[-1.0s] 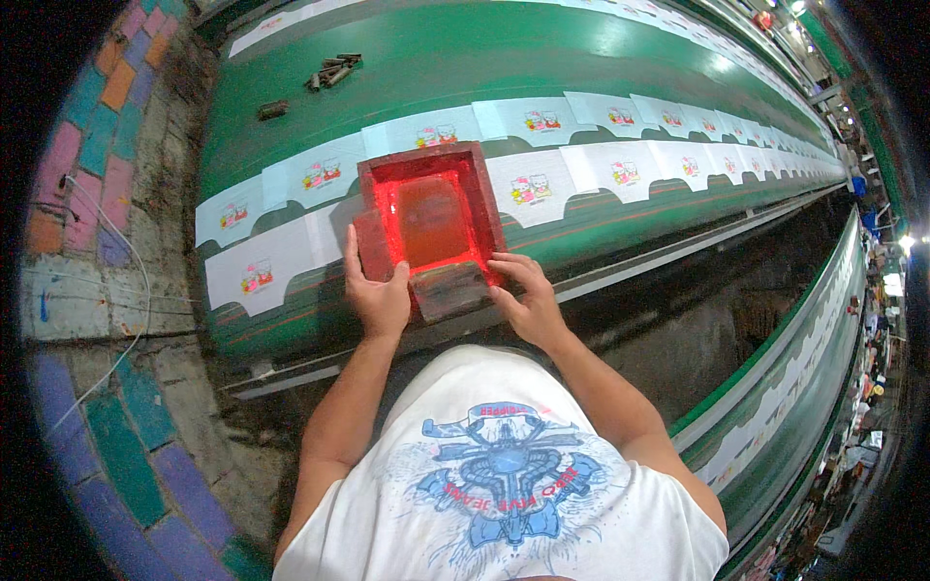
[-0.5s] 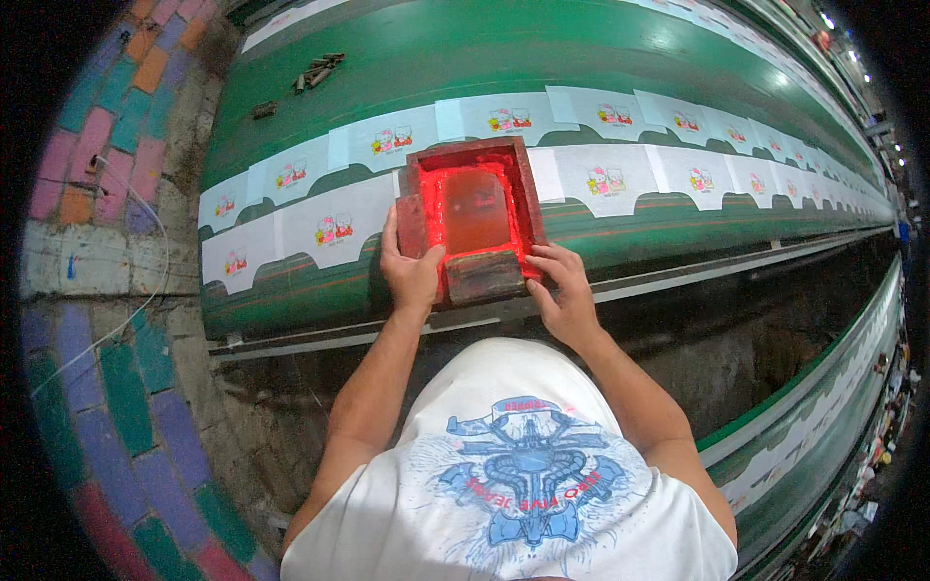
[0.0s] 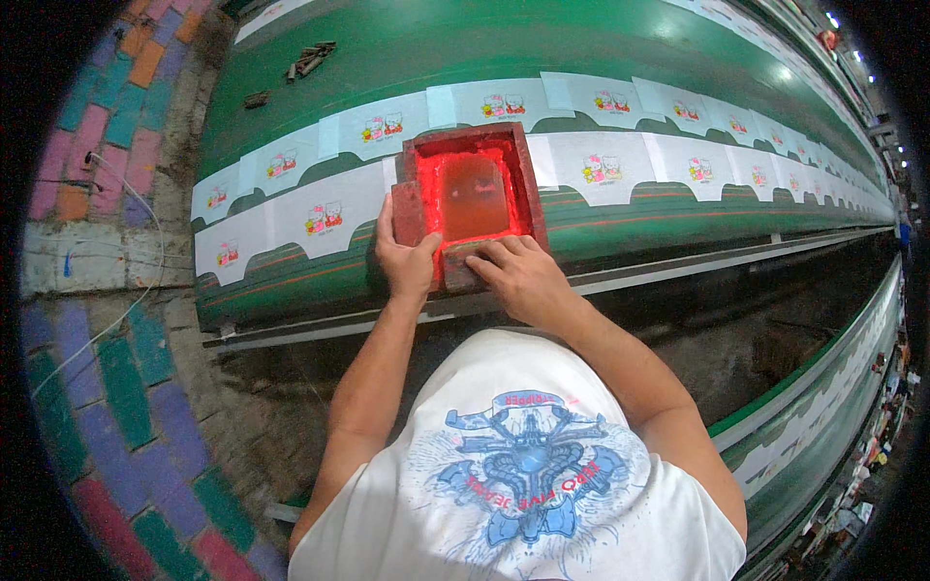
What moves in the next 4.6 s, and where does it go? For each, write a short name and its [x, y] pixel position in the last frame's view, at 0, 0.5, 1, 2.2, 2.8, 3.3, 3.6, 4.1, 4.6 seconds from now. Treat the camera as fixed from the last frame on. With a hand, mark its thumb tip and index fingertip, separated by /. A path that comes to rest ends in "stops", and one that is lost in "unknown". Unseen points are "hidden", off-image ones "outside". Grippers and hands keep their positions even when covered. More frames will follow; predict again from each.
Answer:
wooden screen printing frame with red ink: [471, 206] [478, 206] [477, 207] [594, 189] [588, 192] [596, 191] [597, 193] [600, 192] [604, 187]
small wooden squeegee: [477, 264] [481, 204] [474, 218] [601, 247] [608, 246] [606, 178] [596, 151] [608, 229] [612, 246]
left hand: [434, 233]/[390, 193] [438, 227]/[397, 194] [426, 222]/[401, 196] [552, 214]/[509, 173] [557, 214]/[513, 174] [557, 207]/[518, 174] [548, 203]/[519, 178] [559, 204]/[525, 177] [566, 214]/[527, 170]
right hand: [493, 286]/[473, 258] [504, 212]/[478, 195] [497, 232]/[465, 208] [637, 264]/[644, 233] [622, 271]/[613, 243] [626, 185]/[605, 171] [617, 159]/[592, 139] [626, 247]/[606, 220] [643, 258]/[645, 229]

